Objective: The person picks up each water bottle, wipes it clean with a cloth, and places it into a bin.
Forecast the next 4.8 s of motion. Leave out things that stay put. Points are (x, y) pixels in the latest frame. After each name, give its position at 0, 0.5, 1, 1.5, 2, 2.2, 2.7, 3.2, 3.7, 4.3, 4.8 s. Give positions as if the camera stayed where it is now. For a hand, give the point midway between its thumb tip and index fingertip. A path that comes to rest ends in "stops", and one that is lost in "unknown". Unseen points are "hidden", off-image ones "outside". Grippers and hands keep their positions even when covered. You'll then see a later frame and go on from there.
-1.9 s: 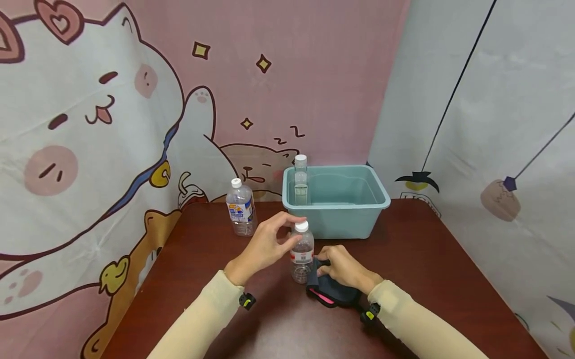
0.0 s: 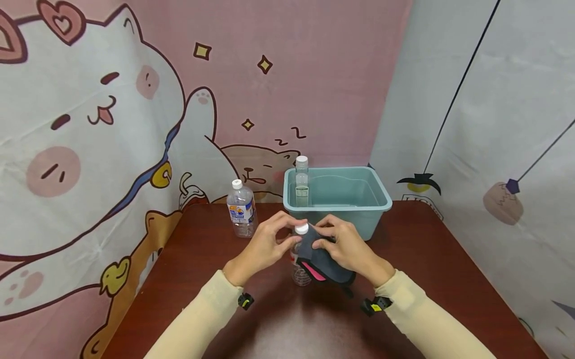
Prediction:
dark gray and pink cloth: (323, 259) (329, 275) (332, 287) (331, 289) (332, 283) (330, 275) (326, 263) (322, 260) (324, 261) (333, 282) (332, 290)
right hand: (318, 238) (322, 251) (322, 270) (321, 272) (321, 259) (321, 252) (318, 240) (316, 237) (319, 238) (321, 262) (320, 272)

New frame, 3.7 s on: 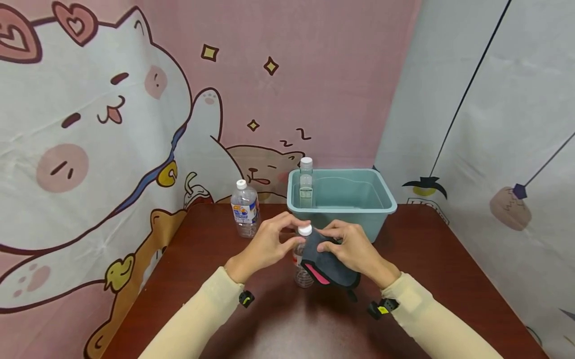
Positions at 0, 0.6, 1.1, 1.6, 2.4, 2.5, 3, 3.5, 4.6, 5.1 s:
dark gray and pink cloth: (327, 262) (335, 284) (334, 292) (334, 291) (334, 266) (331, 262) (328, 259) (337, 254) (322, 252) (330, 272)
right hand: (322, 239) (324, 263) (323, 274) (324, 269) (323, 242) (322, 239) (319, 236) (333, 232) (317, 229) (323, 251)

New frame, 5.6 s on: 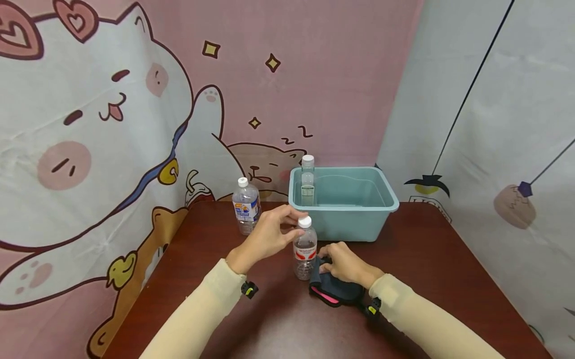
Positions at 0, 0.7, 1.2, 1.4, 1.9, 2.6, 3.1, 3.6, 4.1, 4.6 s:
dark gray and pink cloth: (334, 284) (334, 271) (329, 255) (326, 250) (325, 249) (332, 262) (336, 277) (335, 281) (336, 279) (334, 265)
right hand: (323, 265) (325, 250) (322, 232) (320, 228) (319, 228) (324, 240) (324, 256) (324, 261) (324, 257) (324, 242)

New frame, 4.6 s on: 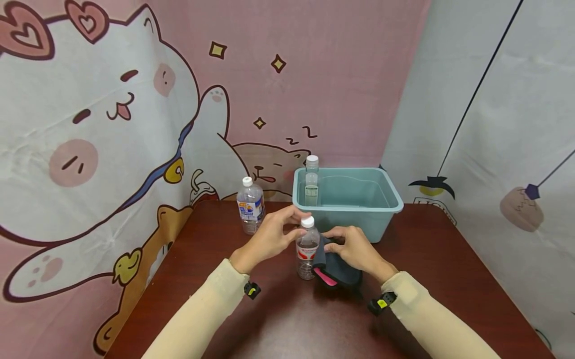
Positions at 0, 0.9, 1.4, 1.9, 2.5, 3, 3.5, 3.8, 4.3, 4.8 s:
dark gray and pink cloth: (337, 265) (327, 251) (327, 251) (332, 256) (336, 275) (337, 286) (337, 285) (338, 284) (337, 270) (334, 258)
right hand: (328, 242) (322, 226) (323, 229) (326, 235) (328, 252) (327, 265) (328, 264) (328, 262) (328, 247) (327, 235)

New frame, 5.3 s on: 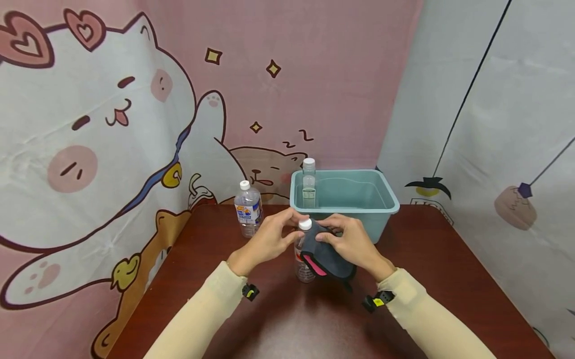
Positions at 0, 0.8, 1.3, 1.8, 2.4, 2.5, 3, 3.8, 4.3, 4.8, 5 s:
dark gray and pink cloth: (325, 254) (332, 254) (340, 248) (339, 245) (323, 250) (319, 250) (318, 250) (329, 278) (331, 283) (328, 273) (326, 266)
right hand: (321, 231) (329, 231) (338, 224) (338, 222) (321, 225) (319, 226) (319, 232) (326, 259) (327, 262) (325, 251) (325, 244)

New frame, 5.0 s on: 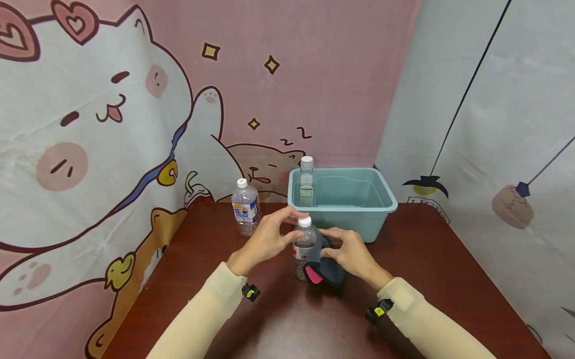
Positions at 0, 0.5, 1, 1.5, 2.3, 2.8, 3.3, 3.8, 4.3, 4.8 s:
dark gray and pink cloth: (324, 265) (318, 249) (313, 249) (313, 252) (327, 276) (330, 284) (325, 279) (323, 264) (317, 254) (321, 255)
right hand: (323, 243) (320, 230) (322, 228) (320, 232) (324, 255) (323, 261) (322, 254) (322, 238) (317, 229) (319, 232)

